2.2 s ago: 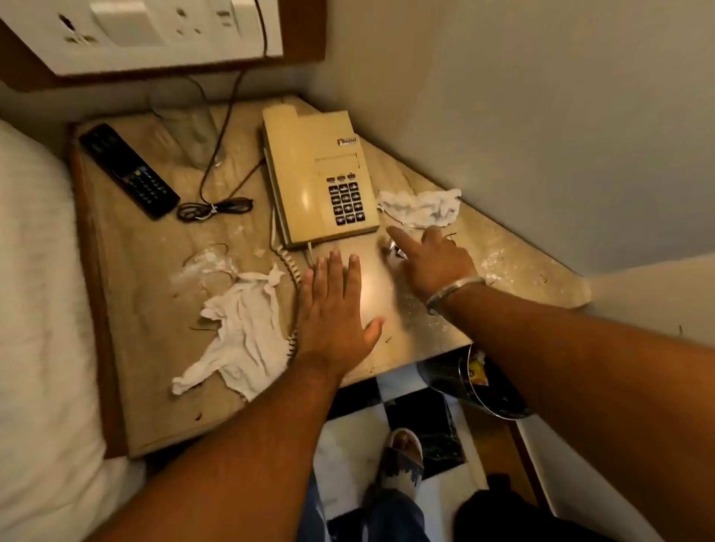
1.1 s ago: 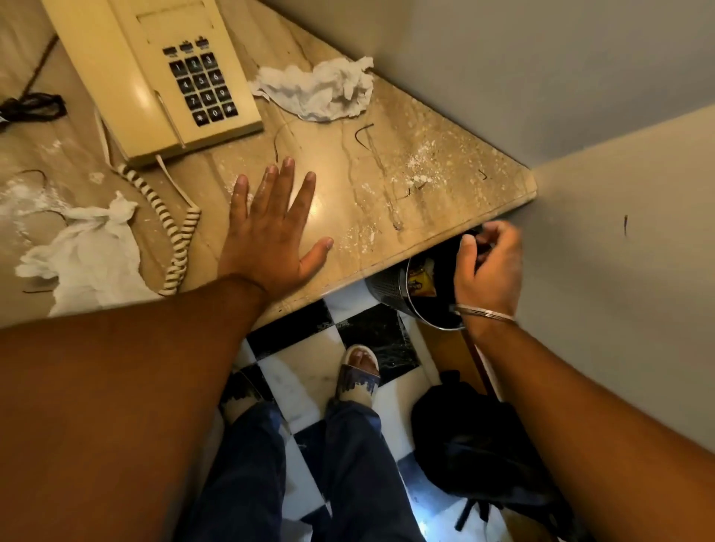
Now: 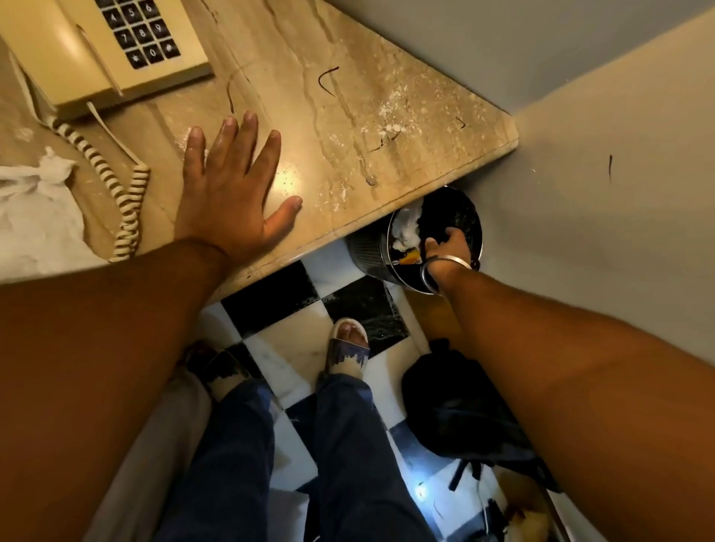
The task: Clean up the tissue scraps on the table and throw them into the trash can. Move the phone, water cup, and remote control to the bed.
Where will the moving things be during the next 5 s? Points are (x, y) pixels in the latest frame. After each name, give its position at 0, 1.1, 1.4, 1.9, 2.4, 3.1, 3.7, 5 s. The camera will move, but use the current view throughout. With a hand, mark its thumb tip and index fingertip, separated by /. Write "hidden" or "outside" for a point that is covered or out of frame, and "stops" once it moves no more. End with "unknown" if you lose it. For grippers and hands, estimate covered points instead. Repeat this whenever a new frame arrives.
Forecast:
large crumpled white tissue: (36, 220) (67, 280) (325, 231) (416, 241) (407, 238) (394, 245) stops
beige corded telephone: (106, 42) (106, 42) (106, 42) (106, 42) (106, 42) outside outside outside
left hand: (291, 196)/(266, 131) (35, 324)/outside (212, 245)/(150, 164) (302, 214)/(289, 154) (300, 215)/(290, 156) outside outside outside
right hand: (427, 240)/(444, 233) (77, 239)/(88, 234) (353, 197)/(358, 196) (438, 230)/(438, 223) (427, 243)/(428, 223) outside outside outside

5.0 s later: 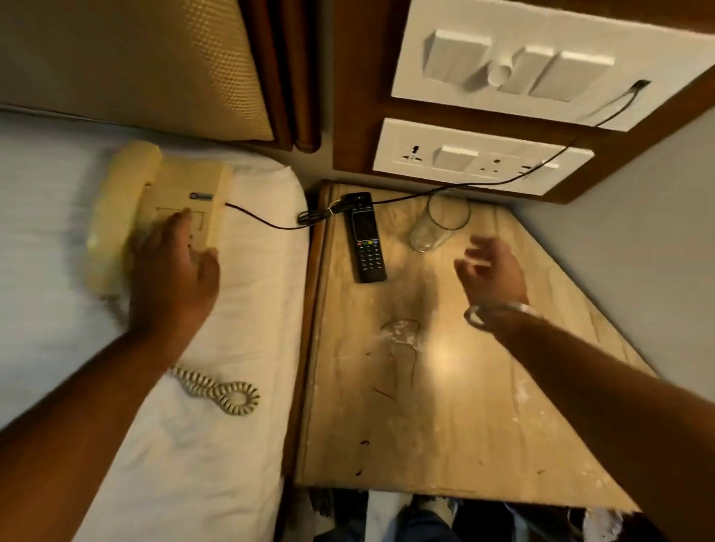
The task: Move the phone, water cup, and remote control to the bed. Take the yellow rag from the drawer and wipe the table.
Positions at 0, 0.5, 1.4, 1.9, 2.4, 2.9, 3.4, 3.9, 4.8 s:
clear drinking glass: (439, 221) (431, 246) (174, 315) stops
black remote control: (364, 237) (364, 237) (364, 237) (359, 258) (354, 283) (134, 421) (133, 404) stops
left hand: (208, 249)/(185, 215) (282, 304)/(264, 257) (131, 430)/(104, 392) unknown
right hand: (456, 259)/(471, 240) (407, 268)/(437, 229) (231, 335)/(249, 279) unknown

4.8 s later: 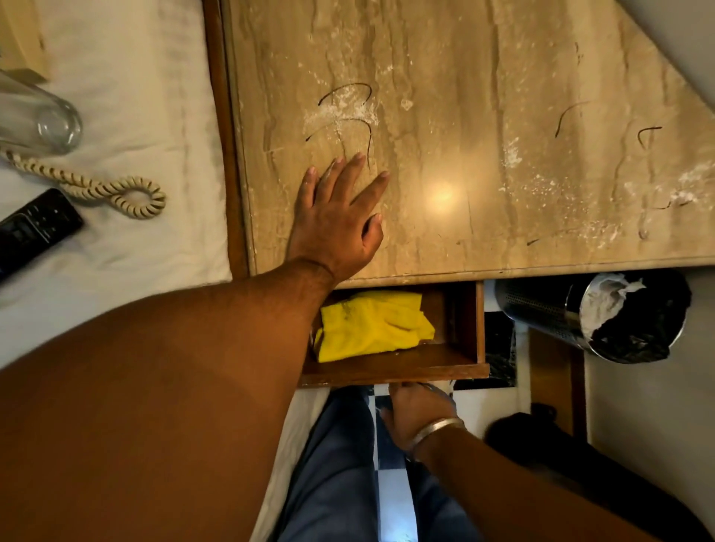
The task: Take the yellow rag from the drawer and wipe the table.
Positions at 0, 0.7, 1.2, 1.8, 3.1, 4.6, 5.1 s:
yellow rag: (371, 325) (371, 330) (475, 179) (479, 168) (489, 100) (713, 198) outside
left hand: (373, 218)/(378, 171) (370, 218)/(376, 172) (369, 215)/(376, 171) (324, 375)/(331, 377) (439, 95)/(437, 41) (494, 104)/(475, 55) (488, 106)/(473, 55)
right hand: (381, 407)/(392, 387) (394, 341)/(396, 319) (496, 205)/(503, 205) (443, 350)/(427, 353) (463, 103)/(480, 49) (702, 172)/(705, 147) (692, 230)/(704, 204)

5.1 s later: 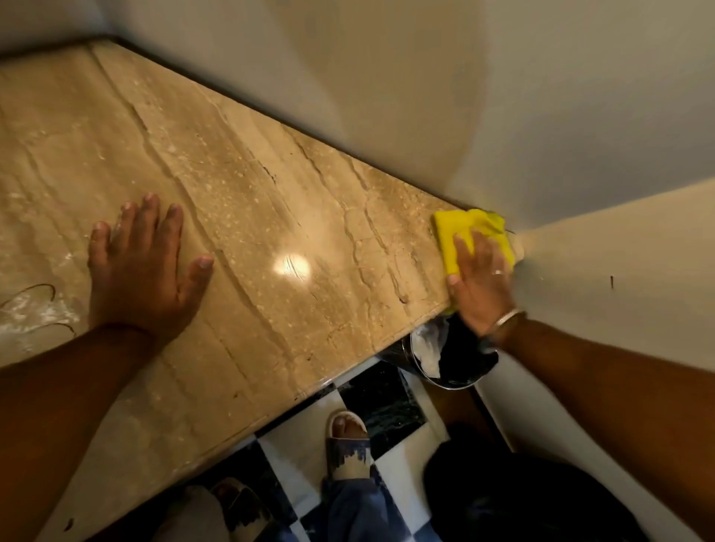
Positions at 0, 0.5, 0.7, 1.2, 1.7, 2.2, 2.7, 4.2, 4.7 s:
yellow rag: (474, 242) (396, 284) (376, 214) (371, 206) (266, 166) (177, 137) (166, 116) (129, 149) (17, 175)
left hand: (201, 253)/(168, 207) (202, 252)/(167, 207) (201, 250)/(166, 205) (205, 251)/(169, 210) (155, 260)/(120, 216) (23, 349)/outside (30, 352)/outside (160, 141)/(123, 88) (72, 168)/outside
right hand: (436, 280)/(440, 248) (376, 312)/(361, 276) (357, 237)/(337, 206) (337, 226)/(323, 190) (220, 180)/(211, 137) (133, 174)/(120, 130) (115, 128)/(109, 85) (225, 185)/(228, 146) (226, 187)/(229, 146)

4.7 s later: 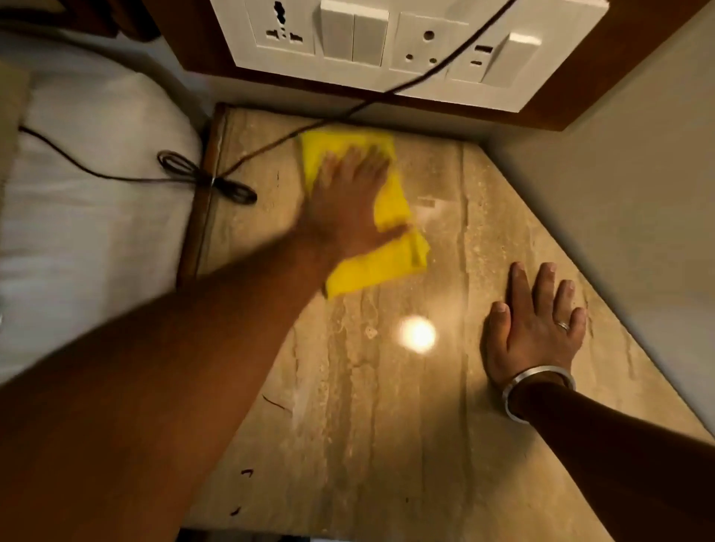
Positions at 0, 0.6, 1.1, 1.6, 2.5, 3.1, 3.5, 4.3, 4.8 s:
yellow rag: (360, 212) (275, 281) (234, 391) (251, 469) (278, 274) (302, 191) (388, 361) (358, 239) (382, 409)
left hand: (401, 229)/(376, 164) (324, 276)/(282, 219) (301, 406)/(260, 339) (313, 461)/(274, 388) (330, 298)/(296, 242) (329, 201)/(306, 158) (414, 348)/(414, 280) (402, 257)/(370, 208) (181, 429)/(206, 373)
right hand: (502, 303)/(522, 267) (502, 301)/(523, 267) (500, 302)/(523, 267) (495, 306)/(518, 269) (452, 321)/(463, 274) (455, 320)/(462, 275) (456, 320)/(463, 275) (464, 319)/(465, 277) (324, 390)/(330, 333)

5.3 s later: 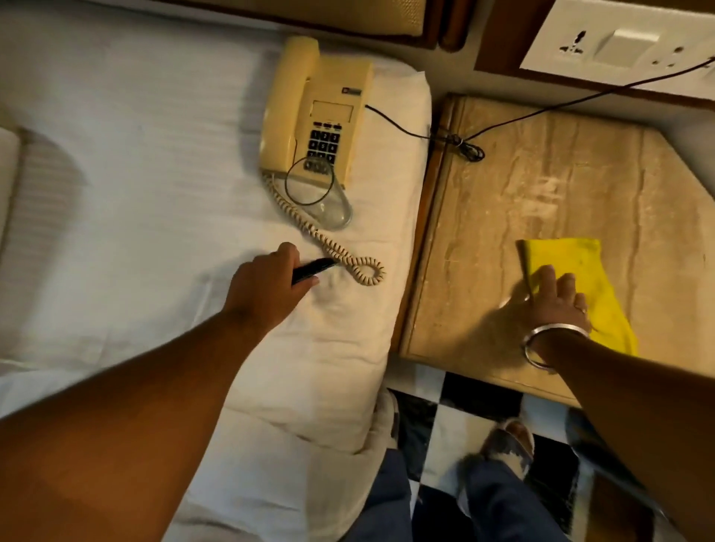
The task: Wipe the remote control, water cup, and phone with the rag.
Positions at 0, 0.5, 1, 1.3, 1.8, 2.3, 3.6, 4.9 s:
clear drinking glass: (317, 192) (317, 192) (317, 192) (317, 192) (317, 192) (317, 192) hidden (478, 170)
black remote control: (304, 272) (502, 240) (579, 247) (576, 196) (576, 227) (566, 213) (667, 191) outside
yellow rag: (575, 293) (597, 284) (610, 228) (598, 233) (592, 169) (602, 224) outside (662, 116)
left hand: (322, 276)/(299, 267) (509, 188)/(537, 212) (610, 185)/(636, 202) (569, 156)/(610, 175) (584, 170)/(596, 177) (563, 169)/(596, 189) (695, 164)/(663, 155) (527, 86)/(495, 113)
right hand: (522, 294)/(548, 268) (573, 265)/(577, 243) (610, 183)/(611, 160) (610, 235)/(600, 210) (605, 142)/(595, 125) (609, 209)/(595, 188) outside outside/(705, 72)

